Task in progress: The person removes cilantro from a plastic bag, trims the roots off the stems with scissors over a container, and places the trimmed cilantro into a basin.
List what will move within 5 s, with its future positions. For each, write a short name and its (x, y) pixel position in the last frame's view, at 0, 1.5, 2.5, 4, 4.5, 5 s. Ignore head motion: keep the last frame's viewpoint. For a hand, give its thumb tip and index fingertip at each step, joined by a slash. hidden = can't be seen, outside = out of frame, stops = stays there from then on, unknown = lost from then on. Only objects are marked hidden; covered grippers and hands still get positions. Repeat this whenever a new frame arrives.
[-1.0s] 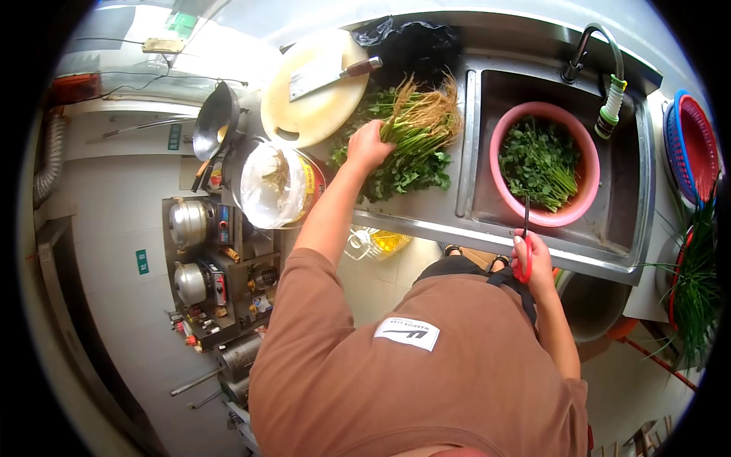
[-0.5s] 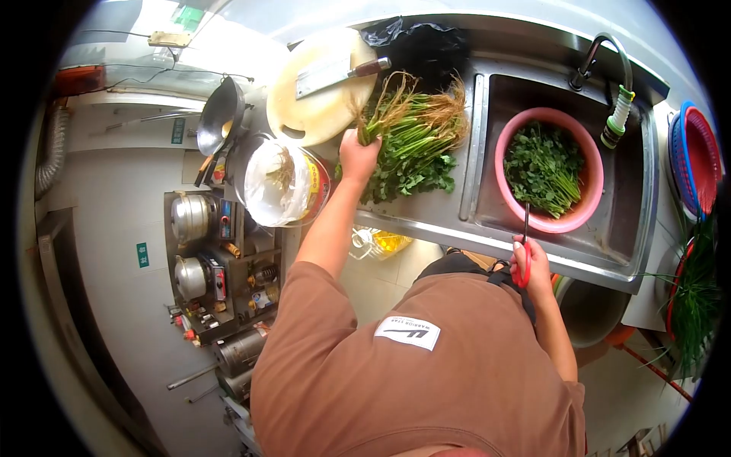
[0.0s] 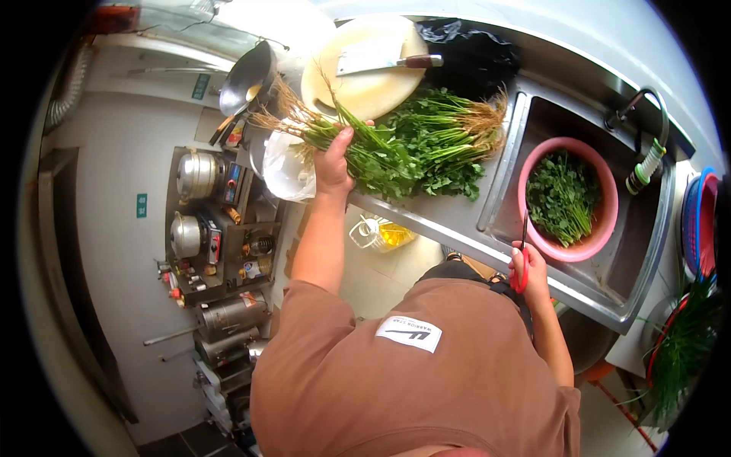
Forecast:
red-handled scissors: (522, 255) (292, 177) (285, 177) (279, 180) (283, 177) (285, 178)
small bunch of cilantro: (346, 142) (255, 183) (255, 188) (254, 182) stops
left hand: (351, 130)/(353, 120) (265, 179)/(263, 170) (258, 175)/(266, 173) (261, 175)/(252, 163) (264, 176)/(253, 165) (266, 180)/(250, 160)
right hand: (514, 249)/(512, 246) (280, 182)/(298, 180) (274, 181)/(293, 177) stops

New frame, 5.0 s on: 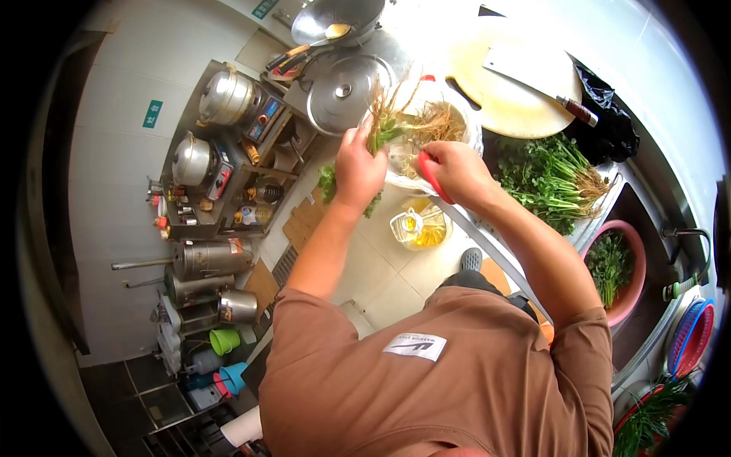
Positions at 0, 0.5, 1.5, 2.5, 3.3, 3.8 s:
left hand: (382, 148)/(373, 114) (381, 149)/(376, 117) (382, 146)/(381, 137) (384, 150)/(381, 117) (386, 149)/(388, 119) (383, 150)/(386, 121)

